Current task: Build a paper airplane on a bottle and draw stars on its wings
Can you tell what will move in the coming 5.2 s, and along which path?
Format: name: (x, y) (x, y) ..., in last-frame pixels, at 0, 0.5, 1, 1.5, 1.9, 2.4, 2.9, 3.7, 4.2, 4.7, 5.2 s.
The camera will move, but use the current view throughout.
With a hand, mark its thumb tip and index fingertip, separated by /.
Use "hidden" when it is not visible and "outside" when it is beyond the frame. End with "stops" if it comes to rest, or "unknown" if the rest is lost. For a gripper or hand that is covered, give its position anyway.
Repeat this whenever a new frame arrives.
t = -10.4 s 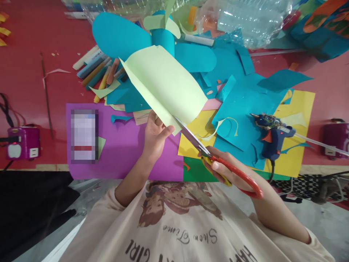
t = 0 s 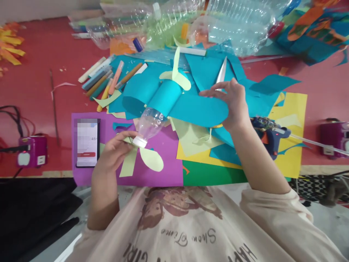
light green paper strip: (129, 160) (135, 132) (130, 118) (126, 109) stops
bottle airplane with blue paper wings: (162, 103) (182, 111) (188, 102) (183, 98) (174, 99) (171, 97) (174, 97) (177, 98) stops
dark blue hot glue gun: (271, 133) (271, 133) (271, 133) (271, 133) (271, 133) (271, 133) (270, 130) (236, 118) (211, 115) (205, 116) (206, 115)
left hand: (137, 144)/(138, 137) (138, 124)/(136, 109) (133, 110)/(130, 92) (122, 99)/(121, 90) (173, 111)/(173, 97) (161, 110)/(169, 96) (164, 112)/(162, 95) (169, 115)/(168, 98) stops
right hand: (220, 86)/(204, 92) (207, 128)/(209, 120) (225, 111)/(236, 105) (209, 112)/(219, 87) (201, 109)/(203, 86) (267, 140)/(281, 138) (269, 144)/(276, 144) (225, 129)/(228, 129) (198, 124)/(204, 128) (195, 124)/(200, 128) (195, 124)/(200, 128)

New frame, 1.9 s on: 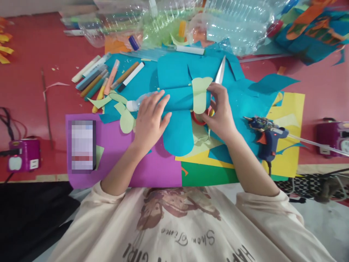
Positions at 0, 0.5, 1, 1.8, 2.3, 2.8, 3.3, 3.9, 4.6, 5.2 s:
dark blue hot glue gun: (268, 132) (268, 132) (269, 131) (237, 122) (211, 118) (205, 118) (206, 118) (210, 116) (219, 115) (229, 113)
left hand: (171, 112)/(171, 98) (159, 111)/(167, 96) (162, 113)/(160, 96) (167, 116)/(166, 99) (167, 116)/(166, 99) (166, 115)/(166, 99) (167, 115)/(166, 98) (165, 115)/(166, 98) stops
right hand: (200, 110)/(201, 87) (266, 141)/(280, 139) (267, 144)/(274, 144) (225, 131)/(227, 131) (197, 126)/(203, 130) (194, 125)/(199, 130) (193, 125)/(199, 130) (197, 123)/(202, 127) (205, 122)/(209, 126) (214, 118)/(218, 128)

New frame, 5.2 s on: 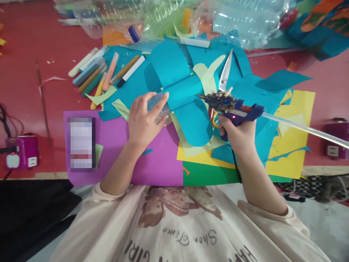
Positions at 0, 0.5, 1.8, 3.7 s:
dark blue hot glue gun: (236, 111) (237, 111) (215, 117) (280, 128)
left hand: (165, 114)/(168, 95) (166, 114)/(168, 95) (167, 113)/(168, 95) (130, 101)/(129, 86)
right hand: (218, 117)/(222, 127) (219, 117)/(224, 128) (201, 124)/(206, 128) (291, 137)/(291, 142)

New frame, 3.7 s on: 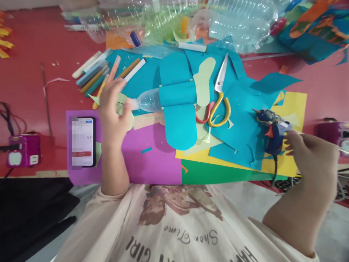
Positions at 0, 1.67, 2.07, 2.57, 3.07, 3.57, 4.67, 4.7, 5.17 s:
right hand: (286, 136)/(285, 141) (212, 86)/(207, 82) (189, 100)/(188, 99) (196, 95)/(192, 99) (193, 96)/(190, 100) (192, 96)/(188, 100) (193, 96)/(191, 97) stops

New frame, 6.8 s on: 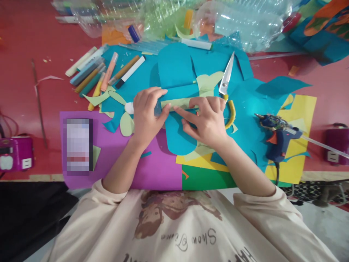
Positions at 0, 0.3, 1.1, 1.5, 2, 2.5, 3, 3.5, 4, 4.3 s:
light green paper strip: (180, 104) (180, 103) (175, 106) (175, 108) (175, 108) (174, 108) (178, 115) (180, 122) (187, 121) (186, 120)
bottle airplane with blue paper wings: (174, 99) (174, 99) (169, 102) (169, 106) (169, 106) (168, 106) (174, 121) (179, 130) (186, 130) (185, 129)
left hand: (172, 105)/(170, 93) (171, 104)/(169, 93) (171, 106)/(167, 96) (171, 108)/(169, 98) (172, 107)/(168, 99) (171, 106)/(168, 98) (165, 124)/(167, 106) (169, 129)/(183, 115) (188, 136)/(195, 121) (188, 137)/(195, 124)
right hand: (178, 121)/(173, 112) (188, 114)/(187, 108) (202, 98)/(201, 89) (193, 104)/(197, 90) (183, 110)/(194, 88) (194, 103)/(198, 85) (197, 98)/(193, 88) (211, 88)/(189, 87) (217, 133)/(215, 133) (201, 130)/(191, 133)

